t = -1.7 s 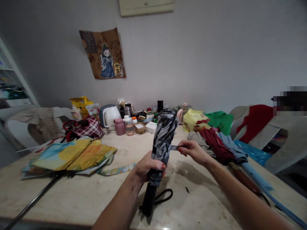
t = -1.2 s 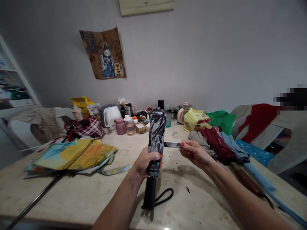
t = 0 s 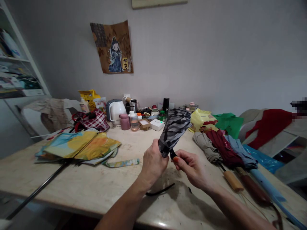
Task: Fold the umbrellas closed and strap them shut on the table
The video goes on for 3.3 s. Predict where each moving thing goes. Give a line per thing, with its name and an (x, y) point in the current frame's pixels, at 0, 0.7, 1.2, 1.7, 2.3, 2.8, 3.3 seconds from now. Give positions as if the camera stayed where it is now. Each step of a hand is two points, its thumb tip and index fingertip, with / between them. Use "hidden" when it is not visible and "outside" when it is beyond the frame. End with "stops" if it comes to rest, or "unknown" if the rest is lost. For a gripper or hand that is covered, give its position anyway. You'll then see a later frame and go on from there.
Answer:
gray camouflage umbrella: (166, 146) (168, 147) (169, 147) (169, 148) (165, 153) (188, 141) (220, 150)
left hand: (164, 154)/(162, 146) (164, 156)/(161, 147) (163, 154)/(162, 147) (163, 156)/(162, 146) (174, 153)/(169, 148) (181, 164)/(178, 152) (181, 165)/(179, 157)
right hand: (173, 157)/(179, 167) (171, 156)/(176, 168) (171, 157)/(175, 166) (170, 157)/(174, 165) (174, 152)/(173, 150) (193, 153)/(187, 138) (224, 154)/(225, 146)

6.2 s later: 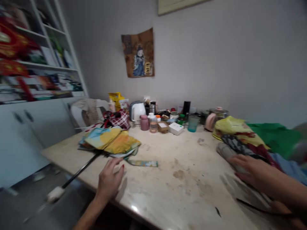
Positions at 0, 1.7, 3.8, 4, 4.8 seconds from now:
yellow and blue floral umbrella: (109, 142) (172, 113) (134, 80) (125, 60) (138, 85)
left hand: (121, 163)/(121, 158) (171, 126)/(174, 128) unknown
right hand: (233, 171)/(225, 161) (181, 216)/(173, 199) (172, 223)/(167, 177) outside/(167, 178) (171, 164)/(166, 144)

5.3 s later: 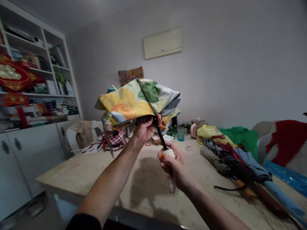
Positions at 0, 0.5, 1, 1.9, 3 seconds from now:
yellow and blue floral umbrella: (140, 105) (137, 100) (132, 98) (132, 102) (89, 78)
left hand: (153, 118)/(155, 112) (150, 116)/(152, 116) (142, 108)/(141, 107) unknown
right hand: (161, 154)/(160, 145) (168, 153)/(162, 146) (156, 145)/(152, 144) (144, 146)/(144, 140) (133, 187)/(134, 171)

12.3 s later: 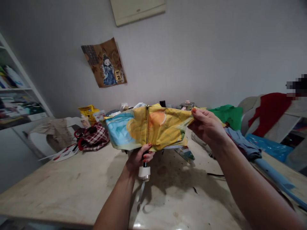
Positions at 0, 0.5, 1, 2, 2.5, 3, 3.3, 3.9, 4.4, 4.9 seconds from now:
yellow and blue floral umbrella: (146, 128) (139, 128) (134, 129) (134, 130) (134, 131) (133, 132) (132, 132) (126, 134) (128, 135) (128, 135)
left hand: (152, 145)/(149, 150) (151, 140)/(149, 143) (149, 138)/(147, 141) (150, 139)/(148, 141) (151, 140)/(149, 142) (149, 141)/(147, 143) (148, 141)/(146, 143) (145, 138)/(143, 141) (148, 139)/(145, 143) (148, 142)/(148, 144)
right hand: (190, 110)/(192, 117) (166, 133)/(169, 116) (172, 129)/(173, 126) (164, 131)/(168, 118) (165, 132)/(167, 135) (171, 130)/(167, 122) (168, 130)/(166, 130) (166, 129)/(168, 125) (169, 134)/(166, 126) (164, 132)/(170, 124)

